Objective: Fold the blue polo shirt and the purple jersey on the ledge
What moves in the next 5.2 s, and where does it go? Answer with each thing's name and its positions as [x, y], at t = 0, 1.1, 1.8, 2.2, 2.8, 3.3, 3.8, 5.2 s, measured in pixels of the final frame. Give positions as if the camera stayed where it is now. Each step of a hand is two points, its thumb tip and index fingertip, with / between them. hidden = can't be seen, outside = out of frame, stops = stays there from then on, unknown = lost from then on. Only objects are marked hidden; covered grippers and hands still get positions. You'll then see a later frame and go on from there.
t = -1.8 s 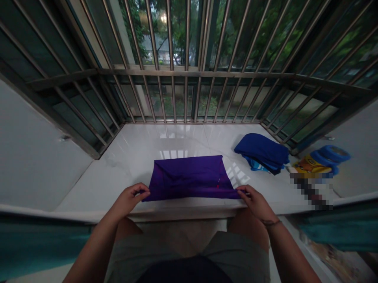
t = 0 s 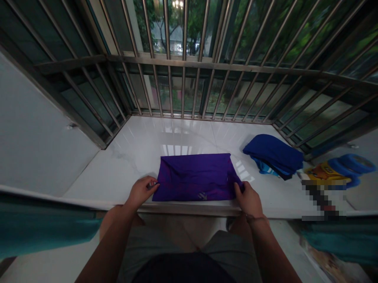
purple jersey: [196, 178] [185, 178] [181, 175] [179, 176] [177, 177] [176, 177] [177, 178] [165, 191]
left hand: [158, 184]/[157, 184] [158, 182]/[156, 185] [149, 179]/[151, 191] [156, 177]/[154, 185] [178, 158]/[171, 156] [171, 155]/[167, 157] [171, 157]/[173, 155] [141, 207]/[148, 200]
right hand: [234, 184]/[237, 187] [206, 182]/[205, 180] [153, 193]/[151, 192] [159, 203]/[156, 196] [160, 204]/[159, 198] [160, 205]/[159, 198] [159, 210]/[155, 201] [172, 206]/[174, 207]

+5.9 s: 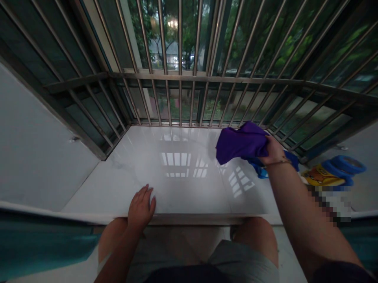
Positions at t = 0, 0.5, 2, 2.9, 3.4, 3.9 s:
purple jersey: [242, 143] [267, 153] [267, 153] [258, 147] [248, 146] [196, 149]
left hand: [153, 198]/[153, 190] [152, 199]/[152, 190] [161, 159]/[152, 156] [162, 154]/[151, 152] [163, 152]/[151, 150] [162, 151]/[150, 150]

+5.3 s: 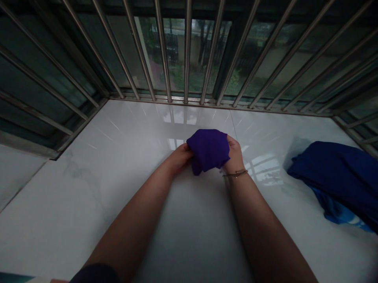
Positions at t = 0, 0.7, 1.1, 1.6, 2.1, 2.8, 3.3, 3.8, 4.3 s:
purple jersey: [209, 149] [234, 188] [191, 180] [220, 136] [157, 135] [122, 141] stops
dark blue polo shirt: [340, 173] [340, 173] [340, 173] [340, 173] [340, 173] [360, 181] [360, 178] [350, 176] [323, 162]
right hand: [217, 134]/[213, 139] [324, 109]/[269, 112] [196, 152]/[214, 121] [230, 131]/[231, 117] [212, 143]/[206, 135] [299, 151]/[318, 143] [311, 158]/[338, 158] [373, 175]/outside [343, 166]/[373, 169]

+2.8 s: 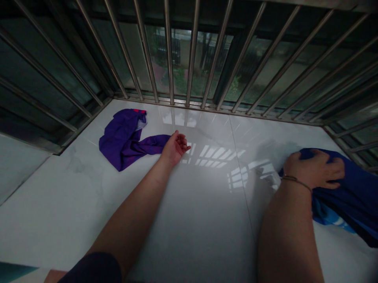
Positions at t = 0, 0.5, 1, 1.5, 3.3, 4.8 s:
dark blue polo shirt: [343, 185] [344, 182] [336, 181] [312, 167] [211, 142] [221, 159]
left hand: [179, 127]/[183, 136] [184, 130]/[187, 138] [187, 133]/[189, 139] [189, 133]/[189, 140] [197, 142]/[198, 144] [205, 161]/[208, 148]
right hand: [291, 156]/[308, 150] [302, 164]/[327, 164] [356, 181]/outside [331, 171]/[357, 175] [199, 147]/[204, 134] [212, 145]/[202, 149]

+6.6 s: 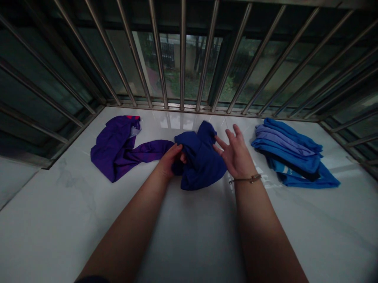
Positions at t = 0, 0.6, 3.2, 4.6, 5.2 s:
dark blue polo shirt: [200, 158] [210, 163] [185, 170] [223, 145] [136, 145]
left hand: [183, 144]/[180, 155] [182, 148]/[179, 158] [193, 152]/[193, 145] [199, 176]/[201, 182] [181, 142]/[180, 141]
right hand: [229, 134]/[232, 122] [241, 138]/[233, 139] [196, 187]/[196, 137] [237, 137]/[234, 130] [255, 140]/[254, 143]

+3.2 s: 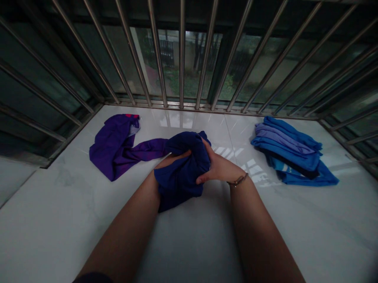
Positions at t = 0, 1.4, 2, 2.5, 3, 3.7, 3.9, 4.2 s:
dark blue polo shirt: [184, 168] [222, 142] [134, 143] stops
left hand: [192, 150]/[192, 143] [198, 174]/[200, 180] [180, 140]/[179, 140] [160, 136]/[160, 138] [182, 139]/[182, 143] [188, 143]/[187, 146] stops
right hand: [195, 185]/[195, 135] [236, 135]/[234, 128] [255, 138]/[254, 141] [266, 143]/[261, 146] unknown

